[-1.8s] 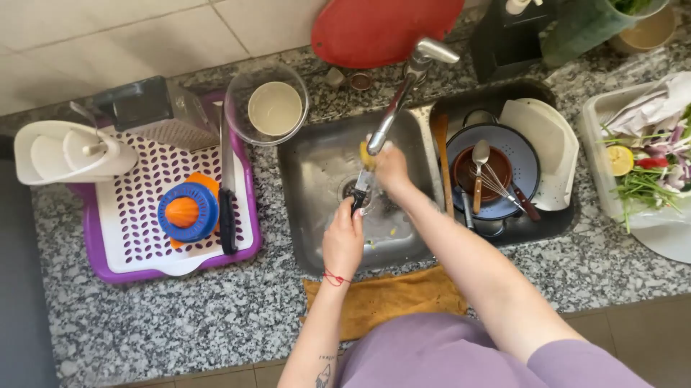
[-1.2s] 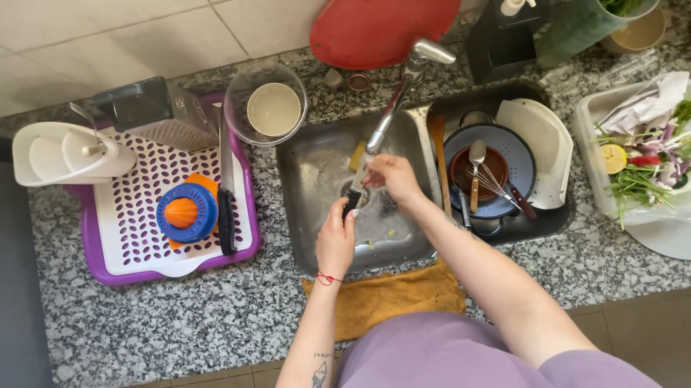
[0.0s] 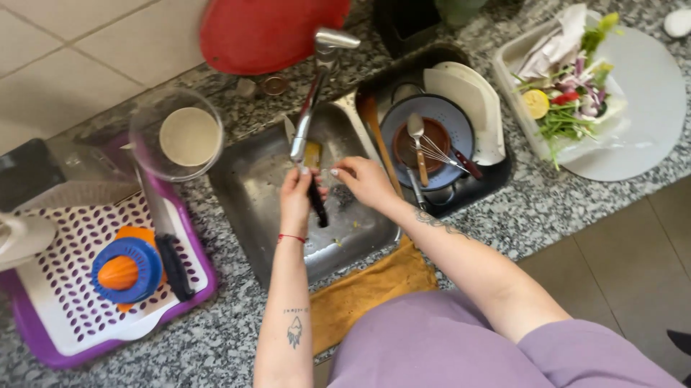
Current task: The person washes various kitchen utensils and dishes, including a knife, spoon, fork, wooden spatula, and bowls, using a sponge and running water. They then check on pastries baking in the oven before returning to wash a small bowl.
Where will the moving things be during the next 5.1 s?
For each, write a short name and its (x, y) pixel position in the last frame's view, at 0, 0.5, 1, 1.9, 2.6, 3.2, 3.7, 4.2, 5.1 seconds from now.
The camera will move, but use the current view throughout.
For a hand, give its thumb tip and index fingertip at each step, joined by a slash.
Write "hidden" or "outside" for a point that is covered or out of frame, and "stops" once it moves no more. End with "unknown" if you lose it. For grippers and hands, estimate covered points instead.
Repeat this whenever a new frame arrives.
small black-handled knife: (307, 178) (294, 200) (275, 211) (311, 197) (311, 194) (312, 193) (298, 190) (299, 190) (106, 258)
steel wool scourer: (340, 196) (340, 196) (325, 196) (318, 169) (323, 170) (326, 158) (321, 164) (324, 196) (324, 196)
left hand: (306, 169)/(314, 172) (291, 196)/(297, 191) (270, 223)/(270, 217) (305, 212)/(309, 209) (304, 211)/(310, 207) (306, 210)/(311, 207) (292, 213)/(297, 208) (291, 208)/(296, 204) (56, 277)/(39, 269)
right hand: (333, 172)/(332, 168) (385, 168)/(389, 169) (329, 206)/(320, 190) (320, 188)/(314, 190) (324, 193)/(318, 193) (325, 179)/(323, 182) (311, 164)/(311, 166) (307, 155)/(302, 161) (303, 191)/(302, 192)

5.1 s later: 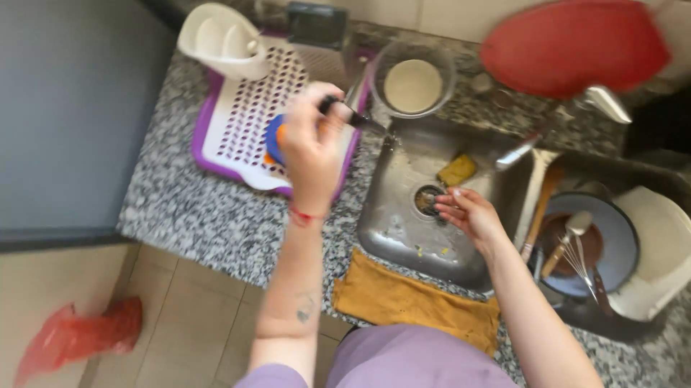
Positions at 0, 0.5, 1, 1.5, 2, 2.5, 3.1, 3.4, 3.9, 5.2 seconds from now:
small black-handled knife: (358, 120) (231, 20) (240, 23) (248, 25) (256, 28) stops
yellow sponge: (458, 170) (458, 170) (458, 170) (458, 170) (457, 170) (456, 170) (490, 148) (466, 175) hidden (470, 187)
wire whisk: (578, 262) (578, 262) (585, 257) (539, 237) (421, 170) (434, 185) (429, 186) (440, 193) hidden (225, 17)
left hand: (345, 106)/(339, 93) (214, 4)/outside unknown
right hand: (457, 193)/(452, 192) (473, 216)/(470, 215) (591, 268)/(601, 260) (569, 244)/(572, 235) (452, 177)/(449, 173) (457, 171)/(462, 165) (485, 153)/(484, 147) (497, 145)/(469, 159) (535, 175)/(521, 170) (469, 168)/(468, 171)

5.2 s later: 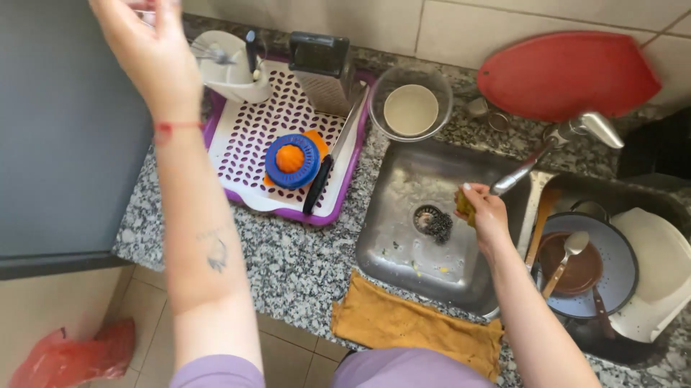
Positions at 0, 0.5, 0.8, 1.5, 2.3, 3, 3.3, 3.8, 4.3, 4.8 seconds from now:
yellow sponge: (465, 205) (519, 250) (510, 238) (491, 214) (467, 198) (468, 192) (472, 185) (470, 190) (468, 194) (466, 198)
metal spoon with wooden handle: (565, 262) (565, 262) (584, 251) (469, 193) (466, 203) (472, 198) (459, 205) (472, 209) (482, 209) hidden
left hand: outside/(156, 6) outside (400, 149)/(401, 161) (467, 200)/(464, 216) (461, 212)/(459, 214) (464, 222)/(469, 207) (452, 216)/(450, 234) (493, 195)/(495, 187) (491, 196)/(488, 194) (466, 191)/(486, 190)
right hand: (464, 186)/(464, 189) (521, 233)/(514, 245) (561, 271)/(585, 272) (525, 197)/(490, 194) (481, 161)/(472, 179) (507, 166)/(483, 172) (500, 157)/(472, 175) (481, 201)/(465, 217) (488, 202)/(473, 228) (457, 162)/(454, 165)

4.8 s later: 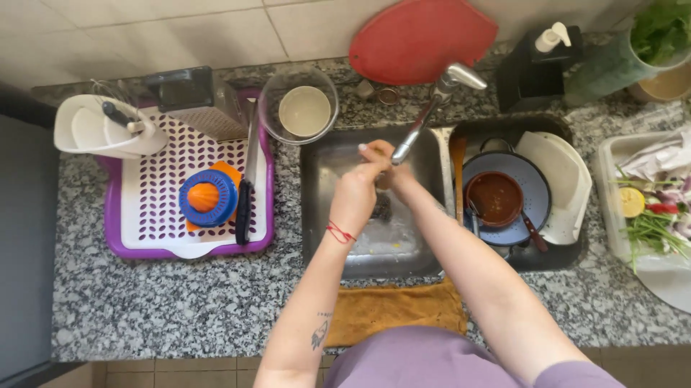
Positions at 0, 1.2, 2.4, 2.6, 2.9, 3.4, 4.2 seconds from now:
yellow sponge: (384, 178) (461, 210) hidden hidden hidden (383, 147) (432, 170)
all-metal spoon: (474, 221) hidden (368, 214) (378, 183) (384, 169) (370, 189) (402, 170)
right hand: (363, 149)/(363, 152) (444, 209)/(450, 203) (357, 163)/(370, 172) (392, 129)/(384, 152) (380, 139)/(379, 156) (383, 153)/(379, 141) (411, 171)/(414, 160)

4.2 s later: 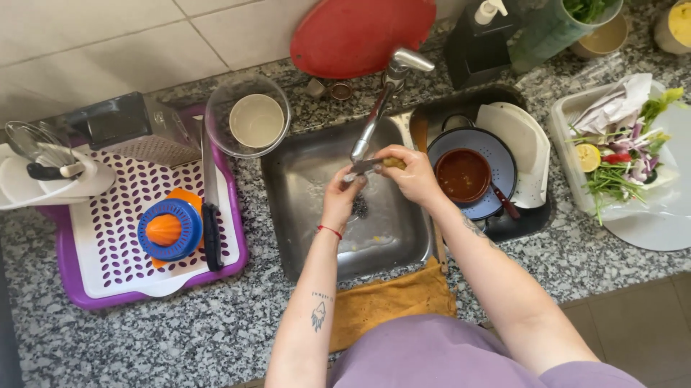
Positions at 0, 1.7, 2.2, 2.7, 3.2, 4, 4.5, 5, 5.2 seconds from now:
yellow sponge: (393, 163) hidden (492, 175) (368, 186) (336, 175) (346, 173) (361, 201) (381, 202) (361, 177)
all-metal spoon: (364, 167) hidden hidden (24, 142) stops
fork with dark red handle: (503, 200) hidden (475, 159) (341, 176) (339, 182) (356, 198) (345, 167) (350, 167) (360, 176)
left hand: (364, 177)/(355, 164) (199, 154)/(196, 141) (413, 192)/(421, 189) (334, 188)/(341, 191) (338, 188)/(343, 196) (360, 180)/(358, 202) (332, 138)/(344, 143) (357, 168)/(361, 169) (355, 180)/(358, 186)
right hand: (372, 167)/(373, 155) (481, 181)/(487, 179) (477, 187)/(483, 176) (372, 169)/(359, 170) (320, 151)/(332, 161) (345, 158)/(344, 163) (358, 177)/(356, 192) (396, 172)/(374, 190) (376, 145)/(353, 160)

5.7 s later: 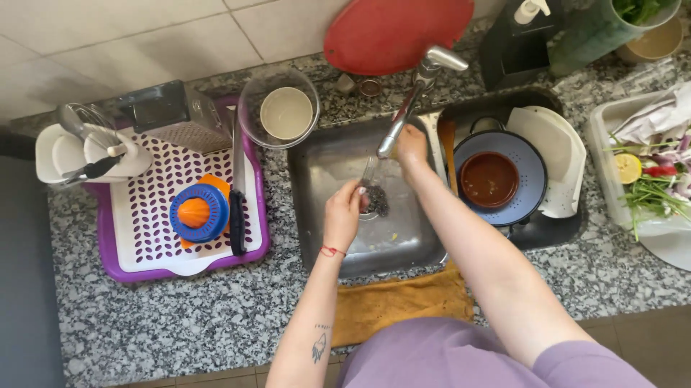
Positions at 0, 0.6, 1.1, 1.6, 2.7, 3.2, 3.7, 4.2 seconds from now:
yellow sponge: (369, 167) (354, 159) (413, 128) (483, 91) (510, 89) (383, 162) (366, 168) (365, 151)
fork with dark red handle: (365, 179) (271, 174) (31, 153) (71, 171) stops
long wooden spoon: (451, 167) (451, 167) (451, 167) (451, 167) (464, 174) (393, 192) (354, 206) (356, 210)
left hand: (362, 188)/(365, 184) (268, 178)/(273, 169) (17, 152)/(12, 138) (166, 57)/(170, 35) (472, 195)/(444, 169) (380, 219)/(380, 220) (341, 250)/(338, 245) (337, 255)/(337, 248)
right hand: (393, 120)/(388, 134) (348, 145)/(347, 143) (376, 145)/(377, 160) (487, 93)/(499, 82) (536, 69)/(512, 76) (381, 158)/(383, 149) (371, 170)/(372, 165) (358, 149)/(367, 151)

